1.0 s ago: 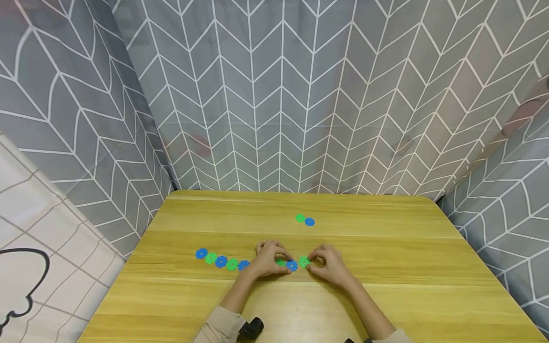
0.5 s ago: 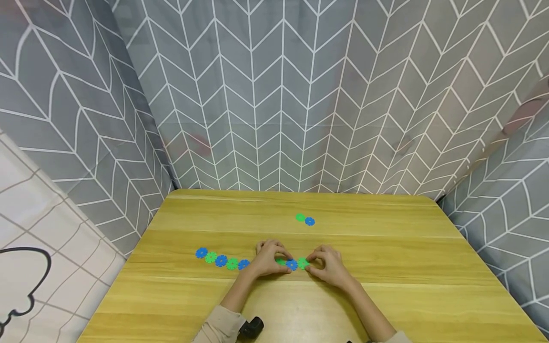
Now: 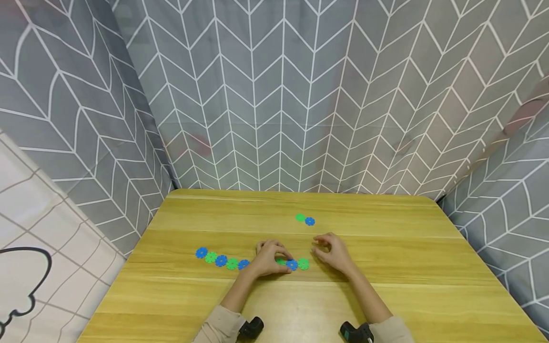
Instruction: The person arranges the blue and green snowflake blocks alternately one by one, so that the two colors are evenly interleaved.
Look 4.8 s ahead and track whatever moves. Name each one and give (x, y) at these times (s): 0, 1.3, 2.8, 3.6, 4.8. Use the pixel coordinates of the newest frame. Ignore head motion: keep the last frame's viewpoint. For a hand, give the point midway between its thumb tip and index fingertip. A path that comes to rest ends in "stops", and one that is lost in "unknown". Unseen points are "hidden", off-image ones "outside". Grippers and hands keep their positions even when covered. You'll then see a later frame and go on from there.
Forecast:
blue snowflake block: (310, 221) (311, 224) (312, 226) (318, 255) (315, 266)
left hand: (291, 269) (291, 269) (306, 269) stops
right hand: (312, 247) (313, 227) (313, 230) (320, 260) (317, 269)

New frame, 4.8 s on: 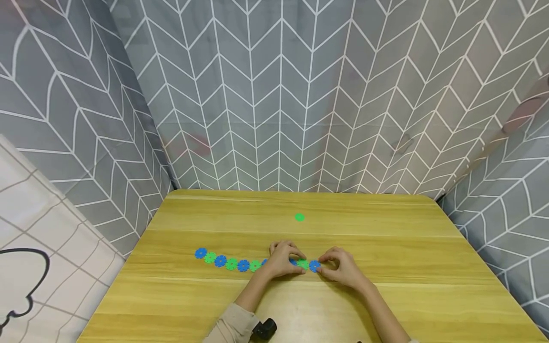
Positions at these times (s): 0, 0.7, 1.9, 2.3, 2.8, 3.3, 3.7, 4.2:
green snowflake block: (299, 217) (299, 217) (304, 218) (304, 218) (304, 218) (305, 220) (318, 231) (328, 259)
right hand: (317, 269) (304, 219) (306, 220) (306, 221) (306, 221) (308, 224) (322, 236) (331, 265)

